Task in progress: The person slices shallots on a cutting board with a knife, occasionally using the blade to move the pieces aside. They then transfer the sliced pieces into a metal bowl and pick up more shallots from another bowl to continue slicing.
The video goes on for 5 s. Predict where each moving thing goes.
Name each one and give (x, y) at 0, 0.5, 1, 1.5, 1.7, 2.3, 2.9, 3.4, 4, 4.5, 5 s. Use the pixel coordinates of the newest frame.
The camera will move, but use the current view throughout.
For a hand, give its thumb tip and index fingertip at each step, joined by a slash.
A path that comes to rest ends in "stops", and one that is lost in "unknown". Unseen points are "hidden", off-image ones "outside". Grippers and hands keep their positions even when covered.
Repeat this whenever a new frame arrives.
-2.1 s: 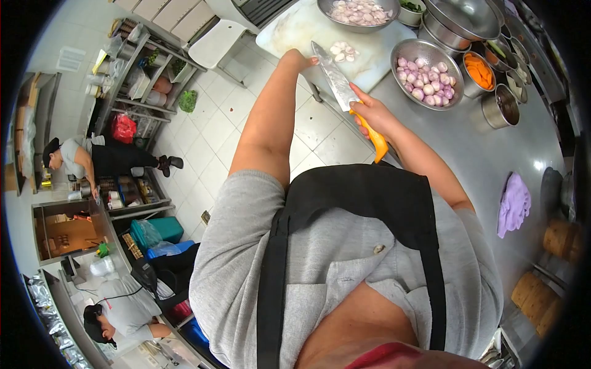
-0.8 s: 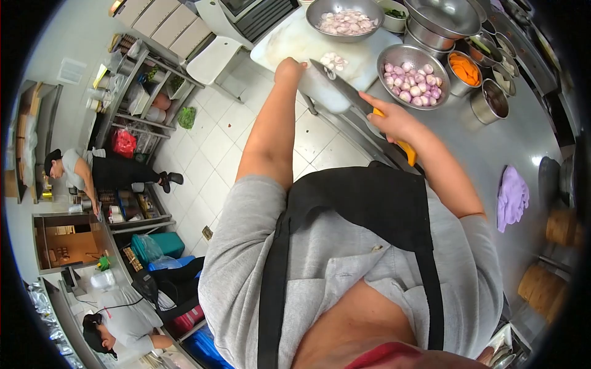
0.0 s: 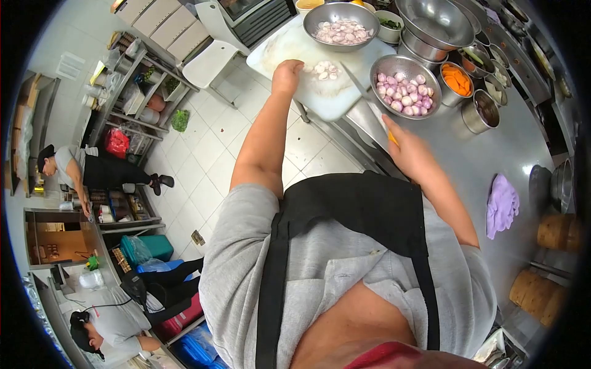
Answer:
large knife with yellow handle: (374, 108) (342, 102) (321, 108) (401, 77) (425, 93) (435, 100) (375, 102) (352, 113) (346, 108) (345, 105) (350, 109)
small pile of shallot slices: (325, 70) (318, 66) (299, 64) (341, 15) hidden hidden hidden hidden hidden hidden hidden
left hand: (301, 63)/(302, 61) (311, 59)/(304, 52) (300, 58)/(296, 53) (339, 4)/(334, 2) outside (387, 79)/(395, 78) (314, 80)/(307, 71) stops
right hand: (393, 138)/(384, 113) (349, 115)/(349, 96) (327, 115)/(323, 97) (411, 102)/(408, 74) (435, 120)/(434, 93) (440, 119)/(439, 94) (387, 125)/(385, 110) (367, 132)/(358, 108) (364, 133)/(352, 106) (360, 124)/(348, 99) (366, 129)/(353, 102)

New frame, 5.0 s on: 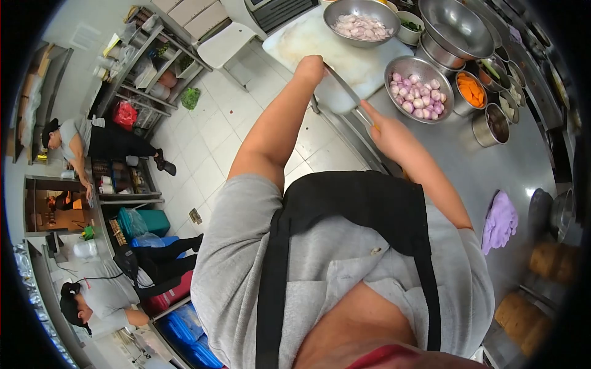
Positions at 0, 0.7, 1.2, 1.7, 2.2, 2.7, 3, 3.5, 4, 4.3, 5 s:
large knife with yellow handle: (361, 104) (357, 104) (358, 105) (356, 105) (354, 105) (352, 105) (357, 111) (359, 111) (353, 105) (359, 109) (378, 120)
right hand: (375, 126)/(364, 97) (369, 122)/(360, 95) (369, 124)/(360, 95) (369, 126)/(361, 98) (365, 125)/(357, 97) (364, 125)/(356, 97) (370, 131)/(360, 102) (372, 131)/(363, 101) (365, 124)/(358, 96) (375, 132)/(364, 104) (392, 145)/(384, 116)

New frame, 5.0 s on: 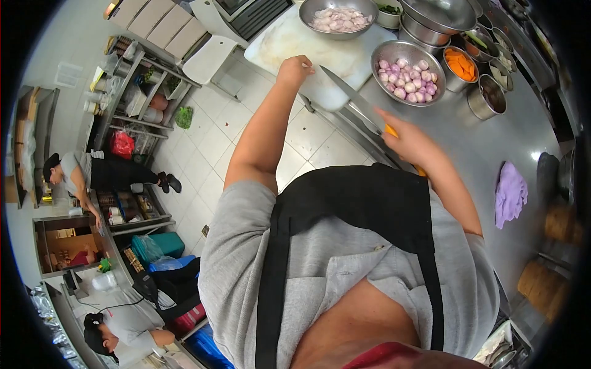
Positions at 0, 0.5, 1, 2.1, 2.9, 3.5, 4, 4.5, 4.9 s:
large knife with yellow handle: (371, 113) (352, 102) (356, 103) (351, 98) (348, 97) stops
right hand: (389, 136)/(376, 107) (368, 122)/(356, 96) (374, 121)/(360, 94) (368, 117)/(357, 91) (363, 114)/(351, 90) (363, 118)/(351, 92) (364, 120)/(354, 94) (362, 119)/(352, 92) (359, 117)/(348, 92)

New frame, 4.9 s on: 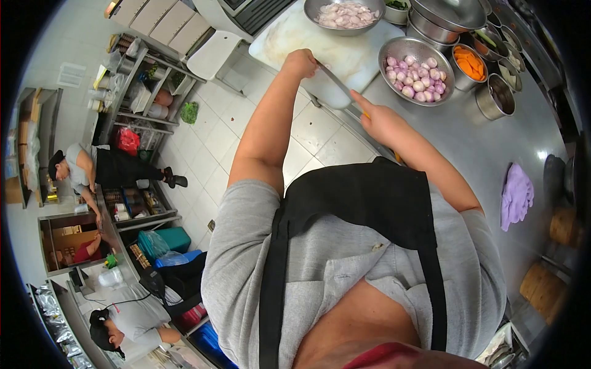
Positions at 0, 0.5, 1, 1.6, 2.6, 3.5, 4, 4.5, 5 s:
large knife with yellow handle: (351, 97) (368, 100) (367, 103) (346, 102) (419, 72) (426, 73) (465, 117) (466, 136) (470, 128)
peeled shallot: (316, 64) (320, 65) (318, 64) (312, 63) outside hidden hidden hidden hidden
left hand: (316, 65)/(312, 64) (315, 57)/(313, 56) (319, 64)/(315, 58) (297, 45)/(294, 44) outside (341, 3)/outside (351, 3)/outside outside (422, 104)/(425, 81)
right hand: (366, 116)/(355, 90) (378, 115)/(369, 87) (378, 118)/(370, 91) (352, 113)/(352, 93) (431, 100)/(425, 65) (437, 105)/(432, 78) (464, 142)/(470, 114) (464, 163)/(470, 138) (467, 157)/(475, 132)

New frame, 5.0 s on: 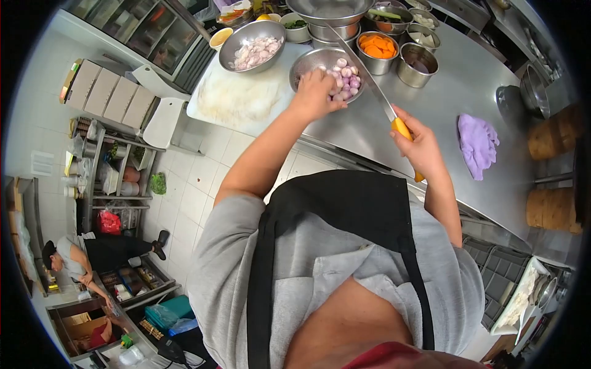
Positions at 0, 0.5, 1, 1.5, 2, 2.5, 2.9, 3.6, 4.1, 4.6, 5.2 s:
large knife with yellow handle: (385, 104) (372, 98) (370, 99) (356, 97) (348, 70) (286, 109) (278, 116) (283, 121) (284, 123) (285, 122) (280, 121)
peeled shallot: hidden hidden hidden hidden (311, 73) (240, 100) (238, 104) (240, 106) stops
left hand: (339, 104)/(335, 83) (323, 97)/(321, 91) (323, 91)/(317, 86) (299, 73)/(299, 63) (317, 78)/(309, 67) (237, 99)/(235, 94) (235, 102)/(234, 98) (244, 105)/(236, 102) (244, 100)/(242, 102) stops
right hand: (393, 132)/(392, 105) (382, 127)/(379, 101) (380, 126)/(377, 101) (366, 124)/(362, 100) (359, 95)/(349, 80) (295, 123)/(293, 108) (289, 126)/(280, 106) (295, 130)/(286, 113) (294, 131)/(286, 113) (303, 134)/(286, 114) (301, 132)/(282, 113)

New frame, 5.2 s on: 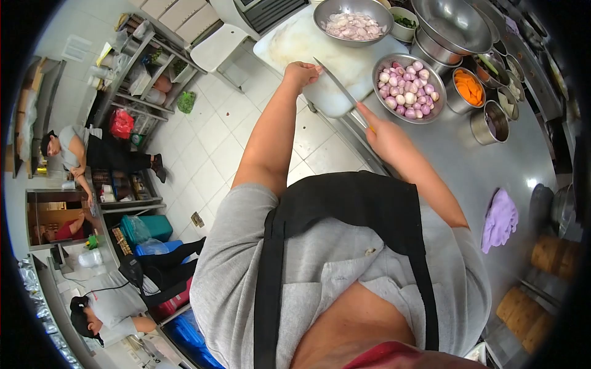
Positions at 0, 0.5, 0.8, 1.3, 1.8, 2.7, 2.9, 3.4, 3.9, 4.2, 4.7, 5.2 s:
large knife with yellow handle: (356, 107) (355, 105) (352, 103) (353, 101) (364, 111) (356, 105) (350, 98) (362, 109) (361, 110) (365, 112) (348, 97) (367, 112)
right hand: (371, 128)/(361, 100) (370, 125)/(359, 98) (368, 123)/(356, 96) (368, 120)/(355, 94) (381, 133)/(369, 104) (372, 124)/(360, 98) (366, 118)/(353, 92) (378, 129)/(366, 102) (377, 131)/(366, 102) (380, 132)/(368, 104) (365, 114)/(350, 88) (387, 133)/(371, 104)

